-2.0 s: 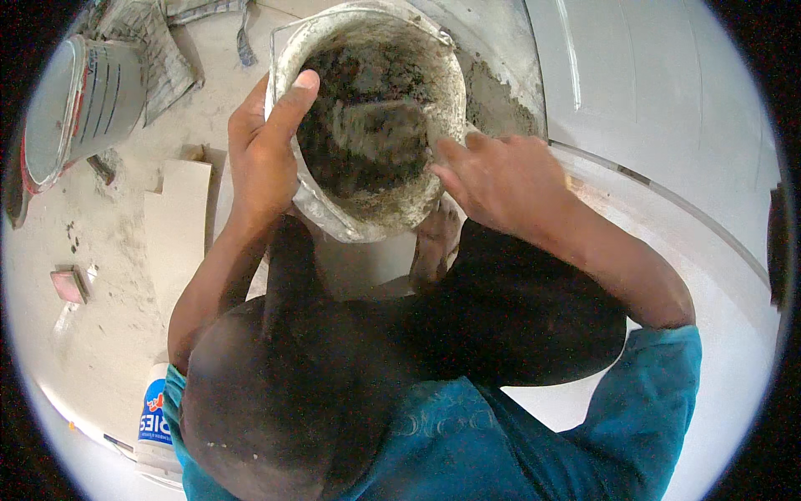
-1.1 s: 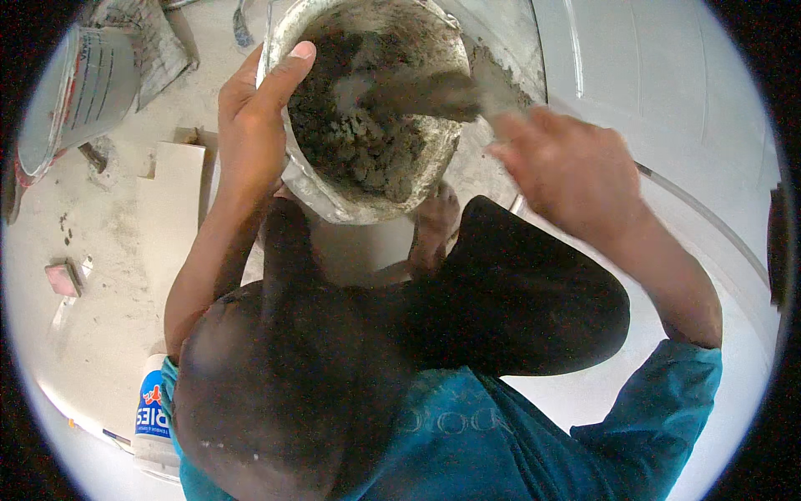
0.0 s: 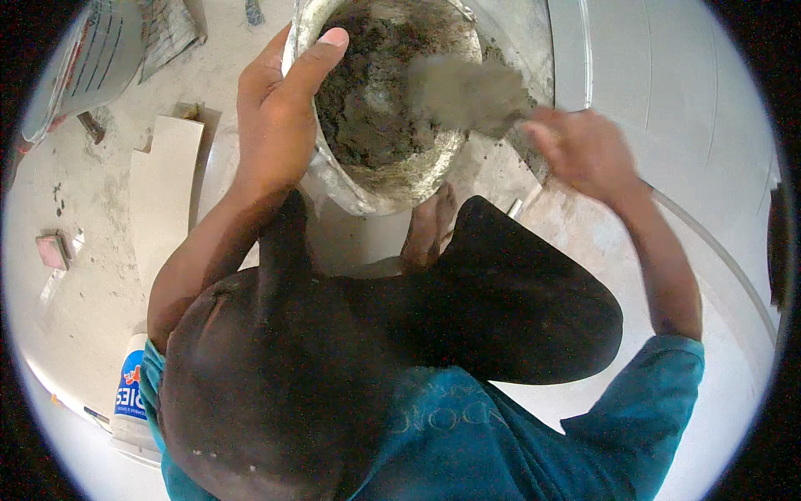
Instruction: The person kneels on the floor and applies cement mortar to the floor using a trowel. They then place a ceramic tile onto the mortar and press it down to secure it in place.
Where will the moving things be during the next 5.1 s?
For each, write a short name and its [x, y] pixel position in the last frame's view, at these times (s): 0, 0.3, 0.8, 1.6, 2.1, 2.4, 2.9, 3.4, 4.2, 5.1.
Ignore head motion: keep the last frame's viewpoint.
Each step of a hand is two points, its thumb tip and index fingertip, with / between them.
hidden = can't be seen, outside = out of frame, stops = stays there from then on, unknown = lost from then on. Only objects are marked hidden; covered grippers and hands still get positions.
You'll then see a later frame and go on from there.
white mortar bucket: [386, 95] [385, 96] [391, 104] [374, 125] [368, 141] [356, 138] [353, 115] [350, 131] [367, 124] [379, 125]
metal trowel with wooden handle: [486, 99] [423, 117] [488, 92] [404, 156] [408, 149] [443, 103] [375, 73] [383, 153] [490, 99] [426, 126]
left hand: [339, 33]/[346, 25] [334, 37]/[344, 30] [351, 42]/[362, 34] [323, 63]/[331, 49] [322, 87]/[330, 65] [284, 85]/[298, 68] [271, 28]/[295, 34] [271, 75]/[288, 64] [296, 60]/[310, 51] [299, 59]/[316, 50]
right hand: [521, 127]/[528, 123] [471, 164]/[483, 149] [539, 128]/[535, 117] [465, 172]/[476, 164] [465, 167]/[471, 162] [497, 165]/[512, 140] [459, 122]/[464, 94] [428, 185]/[438, 185] [530, 141]/[536, 136] [488, 140]/[491, 134]

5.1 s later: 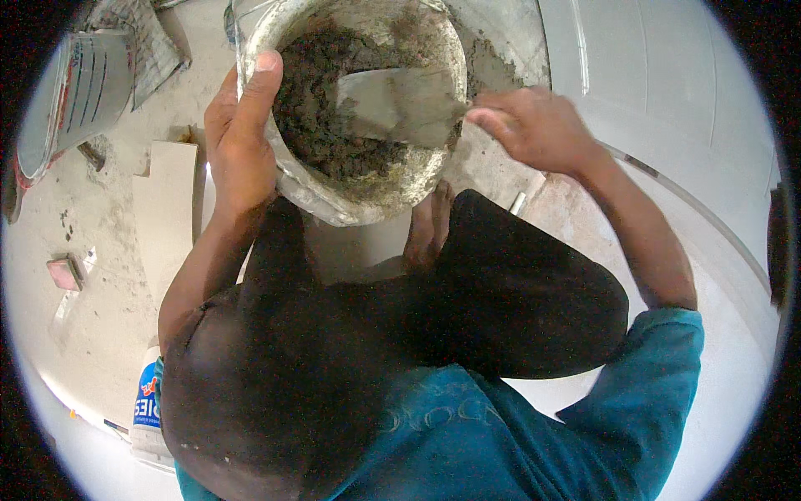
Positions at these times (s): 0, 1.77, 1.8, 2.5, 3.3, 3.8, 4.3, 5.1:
white mortar bucket: [358, 106] [307, 103] [307, 102] [241, 110] [232, 103] [240, 105] [254, 103] [246, 111]
metal trowel with wooden handle: [416, 106] [364, 130] [363, 130] [498, 153] [549, 174] [542, 169] [551, 133] [544, 128]
left hand: [266, 52]/[289, 43] [216, 69]/[235, 55] [217, 70]/[234, 54] [139, 109]/[157, 96] [149, 93]/[161, 83] [138, 98]/[153, 84] [158, 73]/[160, 57] [142, 109]/[157, 103]
right hand: [479, 115]/[484, 109] [422, 148]/[429, 143] [422, 150]/[427, 146] [524, 199]/[515, 195] [532, 195]/[536, 197] [520, 194]/[527, 192] [550, 158]/[549, 158] [537, 150]/[537, 150]

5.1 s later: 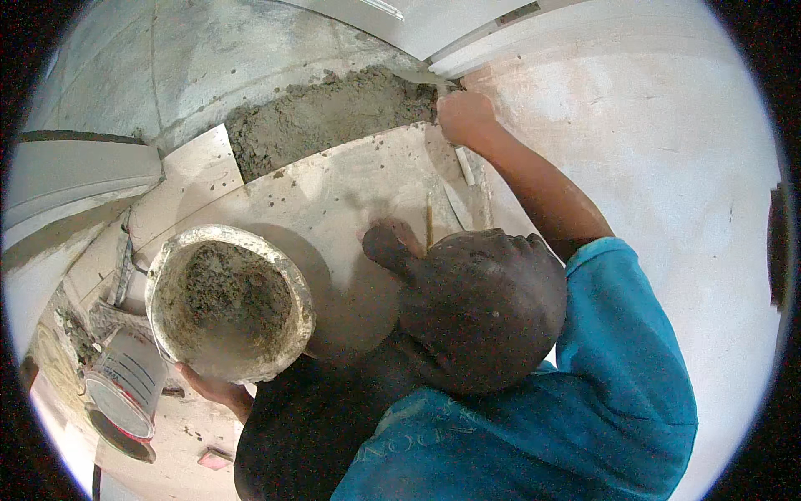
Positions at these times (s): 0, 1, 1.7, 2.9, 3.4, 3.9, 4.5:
white mortar bucket: [230, 303] [244, 298] [244, 289] [215, 312] [225, 313] [233, 293] [237, 298]
metal trowel with wooden handle: [433, 83] [326, 81] [271, 99] [259, 275] [272, 280] [301, 192] [299, 117]
left hand: [177, 367]/[181, 348] [186, 366]/[201, 352] [189, 356]/[196, 329] [162, 336]/[166, 310] [169, 331]/[176, 299] [177, 358]/[181, 337] [178, 364]/[183, 348]
right hand: [446, 109]/[448, 105] [362, 108]/[368, 106] [332, 114]/[340, 98] [279, 264]/[299, 238] [293, 273]/[309, 256] [362, 173]/[381, 165] [328, 107]/[345, 97]

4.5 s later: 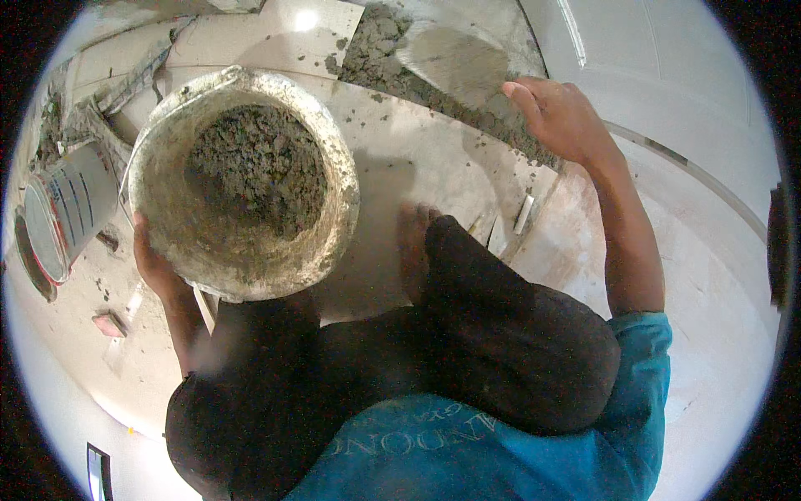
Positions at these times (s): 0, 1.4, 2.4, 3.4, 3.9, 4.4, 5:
metal trowel with wooden handle: [466, 68] [421, 64] [415, 42] [409, 54] [442, 80] [421, 55] [391, 54]
right hand: [507, 87]/[513, 89] [460, 83]/[470, 80] [451, 43]/[455, 38] [452, 71]/[464, 69] [479, 102]/[485, 87] [413, 120]/[416, 114] [379, 115]/[382, 120]

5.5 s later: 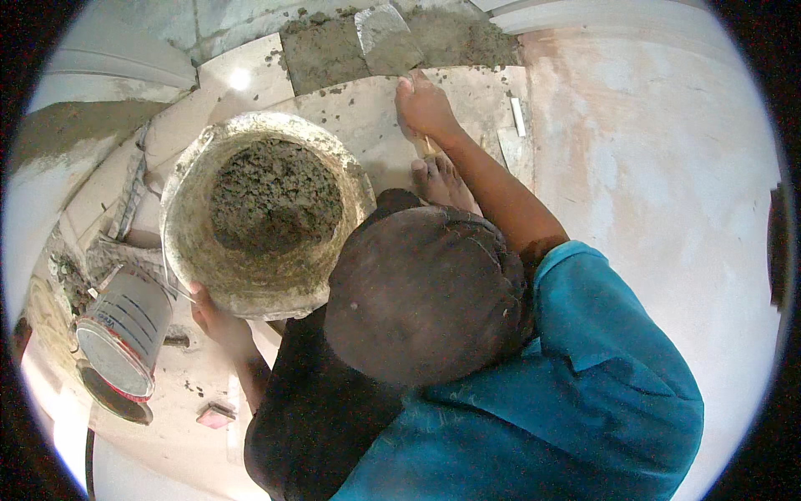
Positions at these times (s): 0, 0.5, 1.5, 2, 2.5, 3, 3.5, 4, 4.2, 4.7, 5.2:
white mortar bucket: [267, 215] [265, 215] [243, 231] [230, 247] [217, 244] [221, 242] [228, 234] [232, 233] [237, 233] [252, 223] [266, 211]
metal trowel with wooden handle: [390, 45] [327, 55] [423, 43] [490, 70] [457, 52] [477, 64] [488, 69] [442, 79] [519, 53] [448, 16] outside
left hand: [196, 287]/[198, 275] [192, 285]/[200, 271] [185, 300]/[191, 279] [178, 303]/[181, 287] [173, 301]/[175, 284] [175, 300]/[178, 283] [177, 298]/[180, 279] [178, 294]/[181, 274] [182, 294]/[186, 275] [187, 292]/[199, 270] [191, 278]/[201, 250]
right hand: [398, 88]/[407, 85] [348, 99]/[349, 101] [429, 89]/[434, 91] [488, 97]/[479, 102] [453, 82]/[448, 97] [479, 100]/[482, 105] [495, 98]/[489, 105] [459, 113]/[457, 112] [530, 81]/[529, 77] [470, 42]/[468, 41] [480, 30]/[486, 24]

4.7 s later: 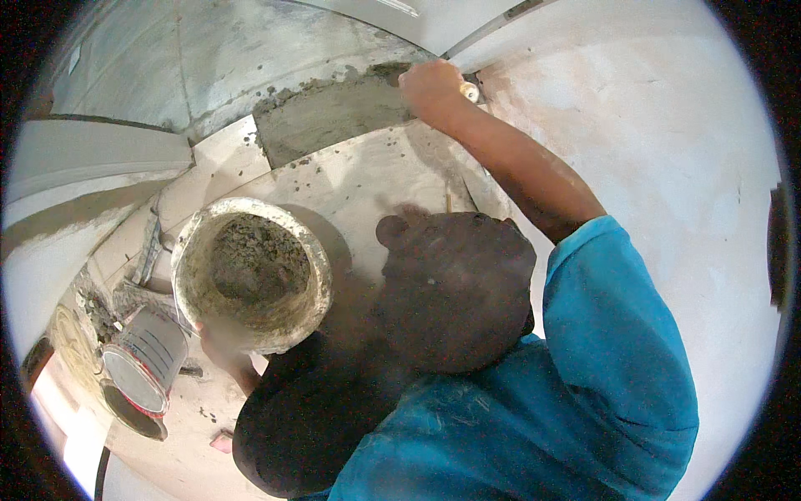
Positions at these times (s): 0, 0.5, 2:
white mortar bucket: [252, 274] [257, 266] [230, 283]
metal trowel with wooden handle: [396, 73] [338, 72] [278, 274]
left hand: [198, 329]/[209, 313] [200, 318]/[208, 296] [184, 290]/[188, 265]
right hand: [419, 94]/[419, 92] [390, 97]/[404, 85] [305, 253]/[324, 243]

